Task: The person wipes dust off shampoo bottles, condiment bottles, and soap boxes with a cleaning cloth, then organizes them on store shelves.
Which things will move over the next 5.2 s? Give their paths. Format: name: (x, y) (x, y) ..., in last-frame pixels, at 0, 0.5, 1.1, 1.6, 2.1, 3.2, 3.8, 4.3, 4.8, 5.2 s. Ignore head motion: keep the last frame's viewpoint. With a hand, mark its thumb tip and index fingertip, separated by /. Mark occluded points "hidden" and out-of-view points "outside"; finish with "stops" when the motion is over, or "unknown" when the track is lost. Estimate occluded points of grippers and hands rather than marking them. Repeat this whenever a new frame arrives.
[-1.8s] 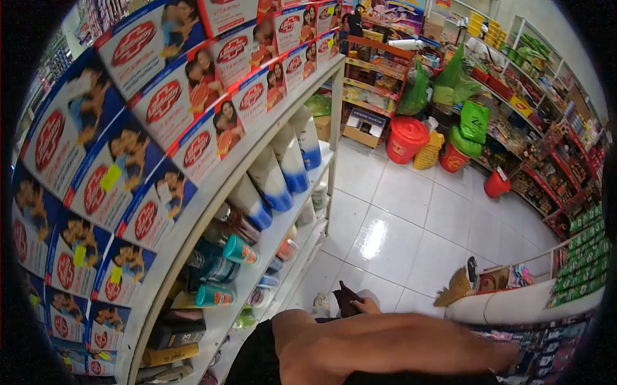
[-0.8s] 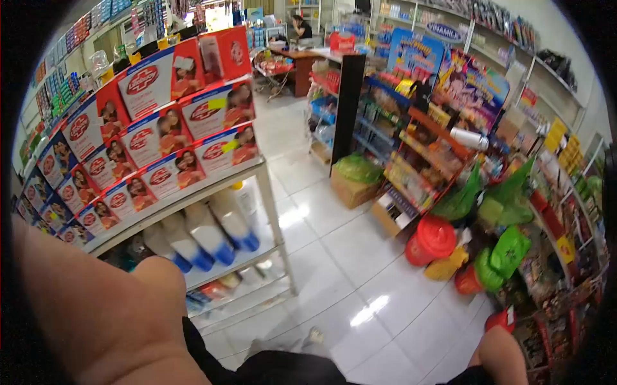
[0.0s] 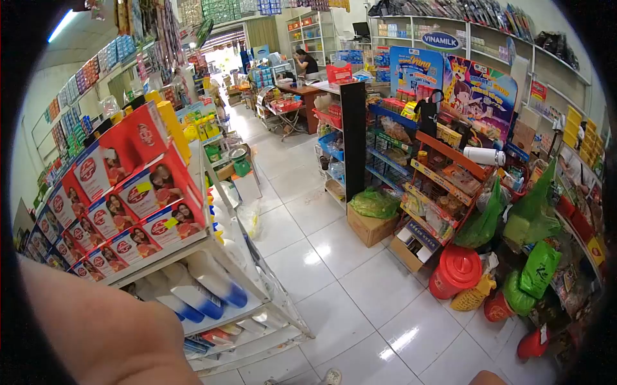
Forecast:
brown cleaning cloth: hidden hidden (307, 363) outside outside outside outside outside (249, 363) (261, 370)
round white pump bottle: (248, 324) (248, 324) (248, 324) (248, 324) (248, 324) (248, 324) (248, 327) (242, 332) (235, 371) outside
right hand: (393, 340)/(389, 331) (363, 346)/(356, 343) (328, 370)/(323, 370) (239, 384)/(245, 384) outside outside outside outside outside/(237, 382) outside/(268, 383)

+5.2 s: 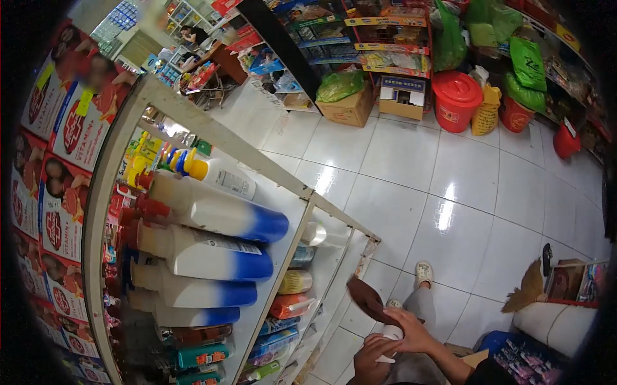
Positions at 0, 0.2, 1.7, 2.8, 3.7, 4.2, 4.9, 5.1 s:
brown cleaning cloth: (369, 300) (395, 304) (410, 331) (456, 276) (409, 305) (423, 319) (389, 321) (389, 319)
round white pump bottle: (390, 340) (387, 329) (431, 363) (433, 330) (428, 314) (449, 327) (397, 318) (407, 323)
left hand: (390, 349)/(393, 340) (386, 324)/(393, 313) (427, 343)/(433, 320) (426, 349)/(427, 322) (407, 349)/(412, 332) (408, 349)/(412, 333) (395, 323)/(409, 317) (367, 307)/(389, 300)
right hand: (387, 343)/(390, 309) (390, 345)/(400, 303) (416, 349)/(426, 320) (466, 281)/(475, 262) (423, 322)/(429, 284) (434, 326)/(438, 290) (400, 341)/(392, 303) (407, 331)/(400, 295)

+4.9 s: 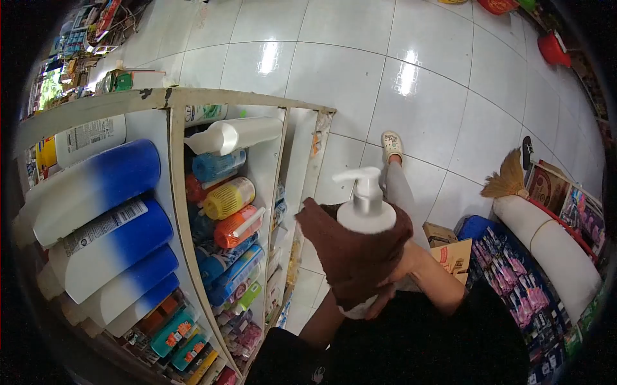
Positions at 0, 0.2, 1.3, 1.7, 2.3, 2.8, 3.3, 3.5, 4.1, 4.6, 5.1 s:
brown cleaning cloth: (351, 254) (350, 258) (342, 232) (354, 237) (380, 186) (370, 203) (386, 218) (385, 216) (382, 218) (392, 207) (372, 190)
round white pump bottle: (364, 234) (378, 242) (307, 243) (315, 252) (365, 241) (318, 209) (248, 164) (246, 164) (243, 169) stops
white Clear shampoo bottle: (237, 135) (237, 135) (237, 135) (237, 135) (237, 135) (237, 135) (237, 135) (237, 135) (237, 135) (255, 142) (300, 201)
left hand: (360, 254)/(380, 235) (319, 229)/(350, 210) (323, 251)/(289, 226) (331, 268)/(291, 236) (374, 269)/(350, 235) (309, 219)/(294, 207) (234, 151)/(226, 159) (225, 156)/(216, 164) (257, 166)/(215, 171) (242, 137)/(208, 143) (286, 214)/(287, 208)
right hand: (369, 287)/(352, 223) (377, 282)/(362, 212) (345, 255)/(333, 215) (356, 246)/(347, 222) (391, 195)/(379, 197) (374, 204)/(368, 206) (387, 215)/(386, 212) (387, 213)/(387, 211) (384, 214)/(382, 212) (411, 203)/(390, 201) (383, 210)/(376, 200)

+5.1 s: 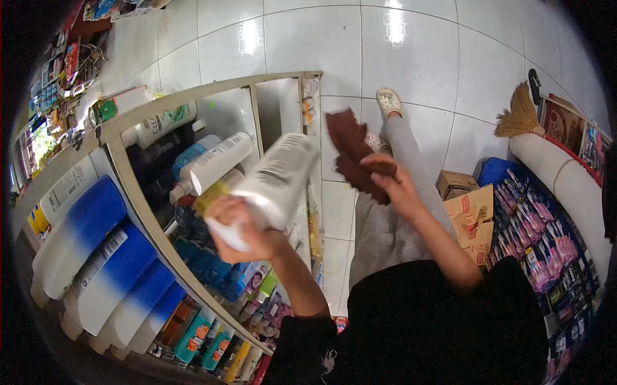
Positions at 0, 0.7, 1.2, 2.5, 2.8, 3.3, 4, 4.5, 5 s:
brown cleaning cloth: (356, 154) (297, 200) (335, 253) (346, 177) (362, 157) (345, 206) (328, 220) (380, 200) (372, 170)
white Clear shampoo bottle: (272, 186) (312, 273) (341, 285) (349, 241) (335, 237) (353, 251) (348, 290) (345, 263) (324, 238)
left hand: (242, 211)/(245, 203) (322, 256)/(242, 229) (347, 285)/(333, 270) (382, 292)/(365, 305) (335, 281)/(308, 280) (366, 284)/(350, 277) (371, 303)/(343, 289) (338, 319)/(311, 301) (240, 293)/(239, 278)
right hand: (373, 175)/(364, 165) (326, 251)/(311, 221) (326, 247)/(320, 252) (366, 178)/(346, 177) (381, 177)/(356, 164) (339, 203)/(337, 207) (342, 265)/(335, 217) (381, 214)/(371, 197) (383, 194)/(362, 167)

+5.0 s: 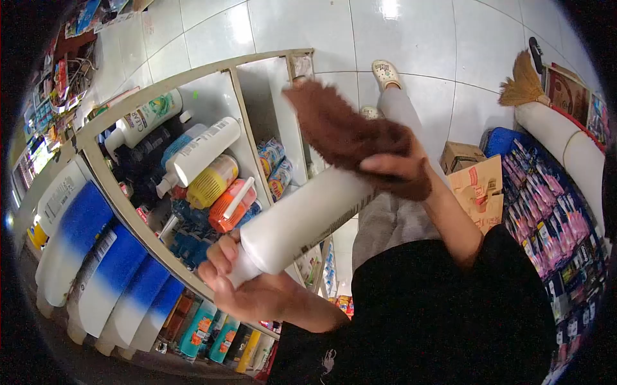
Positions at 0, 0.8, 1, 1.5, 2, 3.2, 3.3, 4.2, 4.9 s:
brown cleaning cloth: (354, 138) (343, 183) (342, 186) (398, 154) (428, 167) (481, 70) (498, 59) hidden hidden
white Clear shampoo bottle: (304, 220) (317, 241) (313, 239) (184, 140) (188, 115) (144, 127) (144, 127) hidden hidden
left hand: (212, 286)/(214, 270) (293, 322)/(300, 308) (286, 306)/(296, 302) (114, 173)/(132, 162) (126, 130)/(138, 125) (212, 88)/(165, 132) (374, 63)/(348, 57) unknown
right hand: (368, 164)/(344, 136) (335, 200)/(321, 184) (337, 197)/(330, 186) (386, 142)/(374, 122) (423, 152)/(418, 130) (473, 59)/(467, 53) (488, 58)/(485, 56) unknown

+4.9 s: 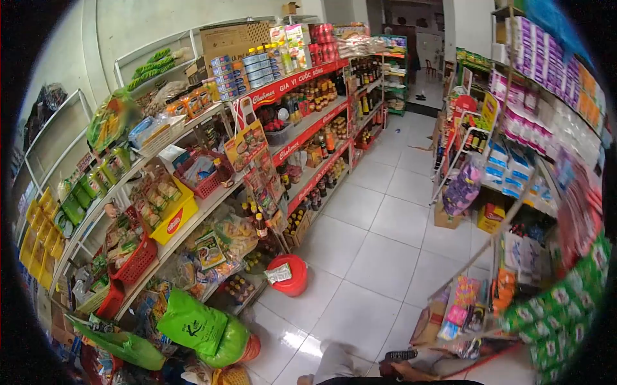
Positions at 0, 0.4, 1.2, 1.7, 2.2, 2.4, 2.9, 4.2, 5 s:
brown cleaning cloth: (390, 370) (405, 293) (409, 199) (375, 138) (343, 92) (337, 99) (335, 96) (345, 86) (346, 93)
small yellow-capped sauce bottle: hidden hidden (318, 106) (318, 106) (318, 106) (318, 107) (324, 103) (348, 99) (344, 99)
left hand: (315, 369)/(315, 371) (314, 289)/(311, 294) (352, 188)/(350, 192) (333, 169)/(333, 174) (323, 99)/(322, 101) (321, 102)/(316, 102) (321, 98)/(321, 100) (344, 93)/(346, 96) (339, 95)/(345, 92)
right hand: (386, 356)/(388, 365) (401, 281)/(402, 290) (406, 199)/(407, 198) (373, 134)/(374, 138) (344, 95)/(345, 93) (337, 104)/(336, 100) (337, 92)/(336, 95) (347, 86)/(344, 85) (348, 86)/(342, 91)

